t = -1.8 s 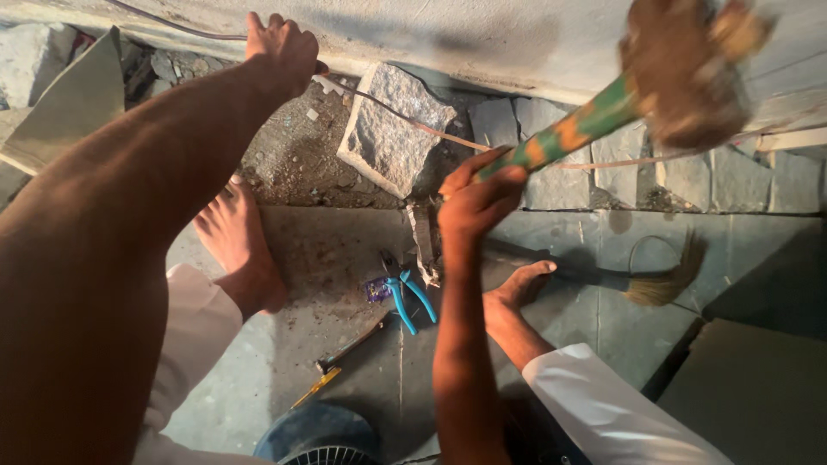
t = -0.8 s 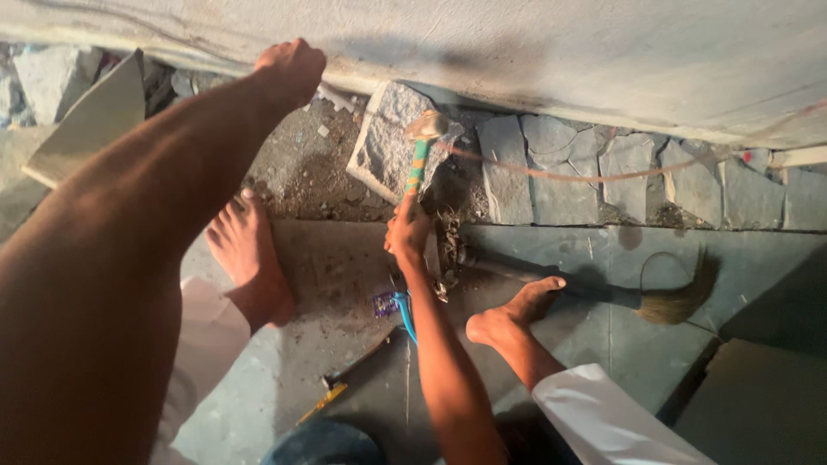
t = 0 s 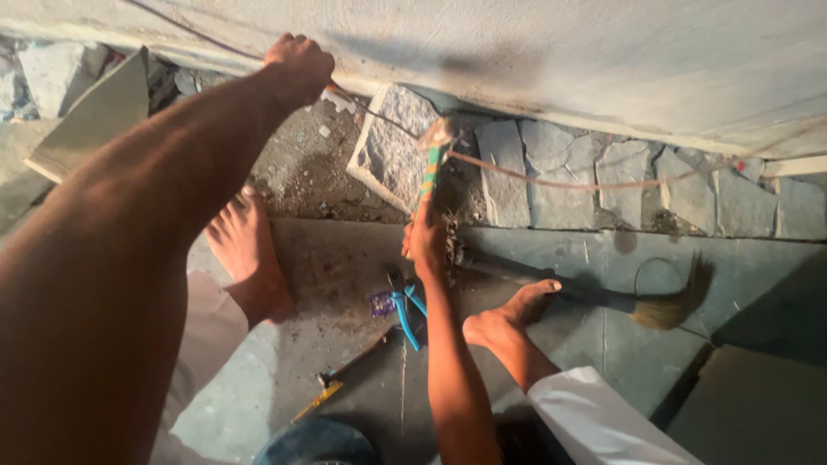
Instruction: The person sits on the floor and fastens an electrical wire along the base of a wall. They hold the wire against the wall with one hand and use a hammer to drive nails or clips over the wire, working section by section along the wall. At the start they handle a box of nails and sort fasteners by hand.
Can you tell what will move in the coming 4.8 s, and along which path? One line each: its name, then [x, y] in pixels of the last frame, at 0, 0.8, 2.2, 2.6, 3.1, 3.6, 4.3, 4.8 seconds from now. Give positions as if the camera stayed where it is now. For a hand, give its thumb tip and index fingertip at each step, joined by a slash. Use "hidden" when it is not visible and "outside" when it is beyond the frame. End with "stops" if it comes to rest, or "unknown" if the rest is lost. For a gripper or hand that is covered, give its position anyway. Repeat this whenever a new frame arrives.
sledgehammer with green and orange handle: [433, 165] [445, 166] [431, 177] [576, 149] [467, 150] [425, 169] [486, 176] [583, 120]
left hand: [323, 84]/[321, 71] [312, 85]/[304, 69] [331, 97]/[314, 89] [335, 97]/[305, 82] [323, 92]/[312, 77] [325, 94]/[310, 84] [334, 93]/[290, 81] [330, 96]/[306, 84]
right hand: [426, 196]/[411, 220] [439, 198]/[424, 217] [424, 208]/[412, 225] [491, 192]/[465, 192] [459, 186]/[437, 205] [427, 197]/[419, 212] [450, 204]/[428, 208] [532, 179]/[497, 186]

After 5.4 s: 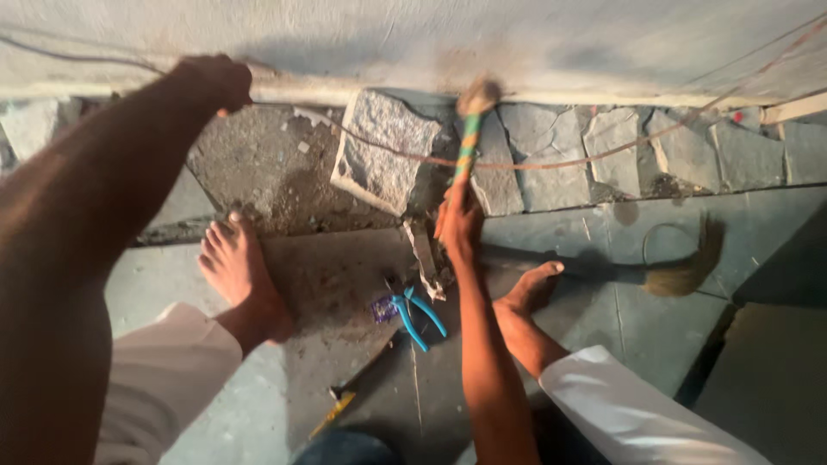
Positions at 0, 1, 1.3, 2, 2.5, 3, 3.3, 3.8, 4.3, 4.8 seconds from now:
sledgehammer with green and orange handle: [469, 139] [574, 116] [415, 185] [421, 176] [595, 128] [518, 89] [548, 153] [529, 110] [423, 165] [500, 182]
long black and copper electrical wire: [377, 146] [375, 147] [372, 146] [377, 138] [381, 137] [381, 130] [381, 129] [384, 133] stops
left hand: [242, 108]/[236, 102] [247, 111]/[239, 97] [262, 103]/[254, 88] [264, 108]/[258, 79] [255, 110]/[249, 71] [263, 111]/[261, 72] [287, 95]/[278, 75] [278, 111]/[275, 73] [285, 99]/[284, 77] [288, 101]/[285, 72]
right hand: [464, 176]/[445, 193] [484, 188]/[457, 190] [408, 216]/[397, 239] [419, 201]/[411, 216] [524, 186]/[490, 194] [503, 139]/[472, 163] [487, 175]/[457, 179] [496, 170]/[471, 181] [415, 192]/[404, 219] [459, 197]/[435, 202]

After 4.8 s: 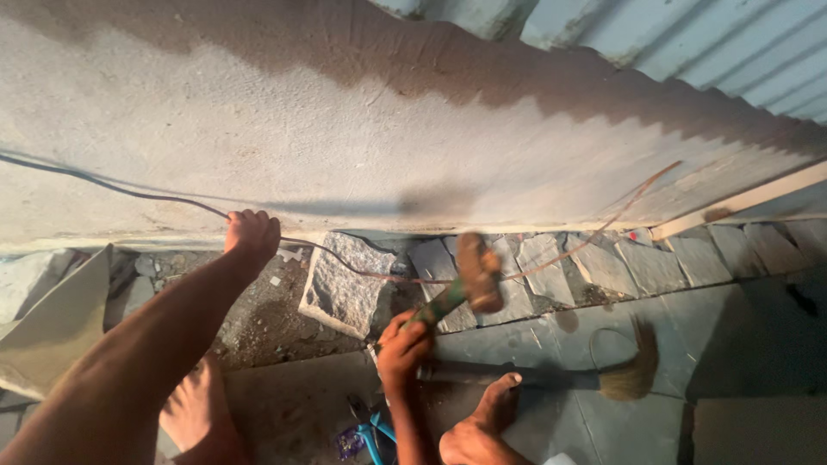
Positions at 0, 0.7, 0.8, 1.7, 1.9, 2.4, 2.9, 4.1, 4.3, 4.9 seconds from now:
sledgehammer with green and orange handle: [448, 300] [489, 269] [436, 297] [368, 290] [404, 265] [395, 291] [460, 276] [400, 261] [458, 240] [395, 253]
left hand: [264, 243]/[264, 221] [262, 244]/[262, 222] [252, 259]/[261, 224] [273, 241]/[269, 230] [274, 241]/[270, 230] [267, 251]/[269, 226] [277, 239]/[271, 224] [280, 241]/[273, 226] stops
right hand: [415, 315]/[395, 322] [442, 293]/[420, 298] [408, 306]/[392, 318] [363, 321]/[356, 347] [398, 299]/[386, 319] [384, 314]/[377, 329] [422, 308]/[402, 315] [398, 299]/[389, 318] [432, 293]/[412, 305] [392, 290]/[378, 312]

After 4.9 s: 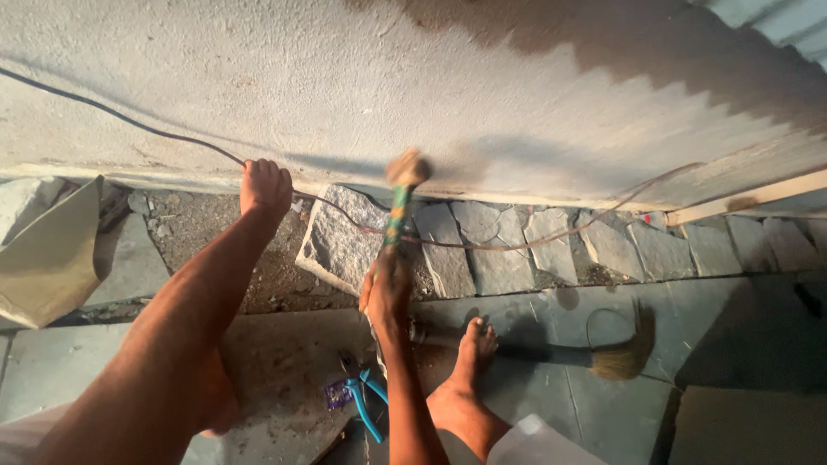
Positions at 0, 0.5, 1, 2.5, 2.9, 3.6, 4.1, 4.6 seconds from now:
sledgehammer with green and orange handle: [398, 213] [372, 243] [482, 252] [504, 218] [417, 229] [380, 228] [383, 236] [466, 195]
left hand: [284, 185]/[274, 171] [284, 185]/[275, 171] [276, 201]/[269, 177] [294, 192]/[287, 179] [293, 193]/[285, 178] [292, 189]/[282, 179] [289, 196]/[281, 179] [290, 197]/[279, 184]
right hand: [392, 250]/[376, 272] [366, 271]/[357, 291] [433, 274]/[400, 267] [446, 257]/[415, 256] [407, 257]/[390, 276] [375, 258]/[366, 287] [363, 257]/[355, 267] [424, 257]/[399, 266]

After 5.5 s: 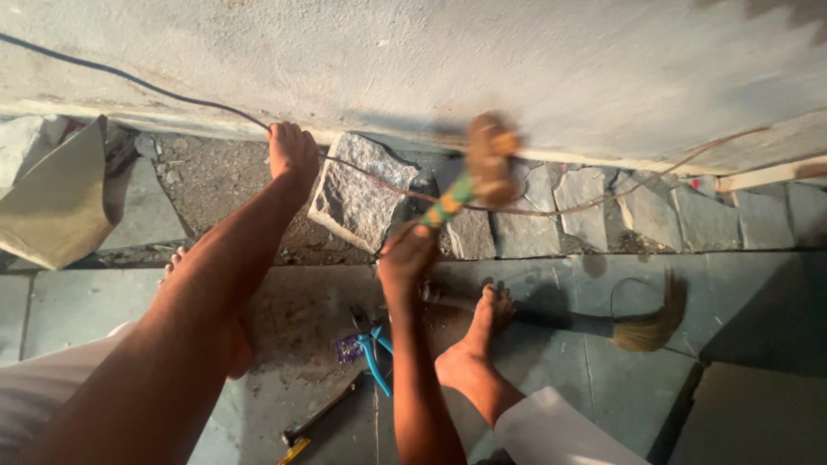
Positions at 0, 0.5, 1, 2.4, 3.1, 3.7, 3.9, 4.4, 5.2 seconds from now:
sledgehammer with green and orange handle: [461, 194] [443, 158] [387, 199] [377, 197] [381, 201] [389, 201] stops
long black and copper electrical wire: [368, 174] [366, 173] [357, 168] [353, 167] [334, 158] [339, 163] [343, 165] [346, 170] [342, 172]
left hand: [305, 155]/[294, 135] [309, 147]/[297, 134] [308, 154]/[295, 134] [312, 156]/[301, 140] [254, 134]/[223, 124] [242, 130]/[225, 130] [232, 141]/[221, 142] [230, 162]/[218, 162] [227, 175]/[228, 153]
right hand: [421, 223]/[397, 235] [420, 212]/[400, 229] [383, 230]/[378, 255] [376, 226]/[368, 245] [374, 230]/[365, 252] [384, 230]/[374, 255] [382, 227]/[371, 251] [387, 227]/[376, 252] [385, 230]/[379, 254]

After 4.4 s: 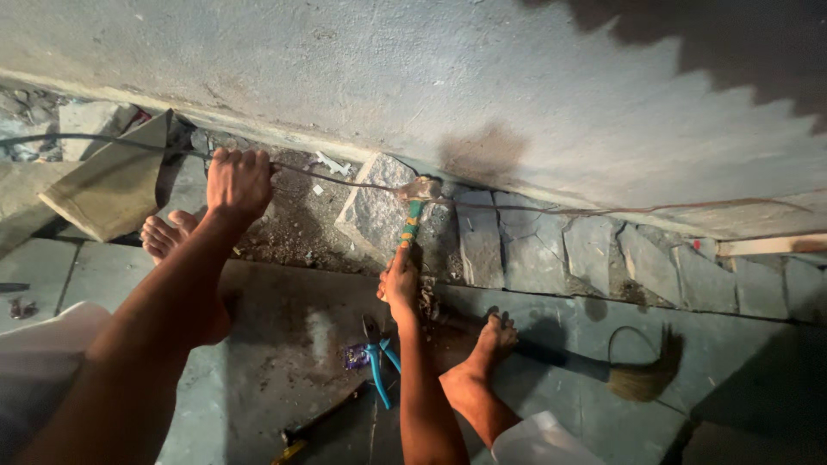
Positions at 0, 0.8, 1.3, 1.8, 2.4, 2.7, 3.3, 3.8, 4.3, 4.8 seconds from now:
sledgehammer with green and orange handle: [412, 220] [410, 221] [406, 220] [520, 184] [423, 192] [470, 206] [506, 177] [427, 233] [446, 237] [524, 186]
long black and copper electrical wire: [375, 187] [376, 188] [373, 185] [382, 186] [382, 185] [386, 187] [383, 199] [379, 206] [388, 195] [388, 196]
left hand: [272, 166]/[261, 165] [273, 177]/[277, 158] [236, 134]/[245, 137] [247, 131]/[254, 137] [261, 131]/[268, 138] [261, 134]/[269, 139] [273, 141]/[278, 151] [272, 143]/[278, 154] [286, 130]/[293, 138] [288, 130]/[295, 133]
right hand: [405, 245]/[390, 268] [402, 248]/[392, 270] [397, 244]/[386, 270] [464, 231]/[437, 236] [412, 226]/[405, 247] [435, 236]/[418, 247] [473, 227]/[449, 238] [417, 258]/[400, 277] [421, 258]/[412, 257] [477, 239]/[456, 242]

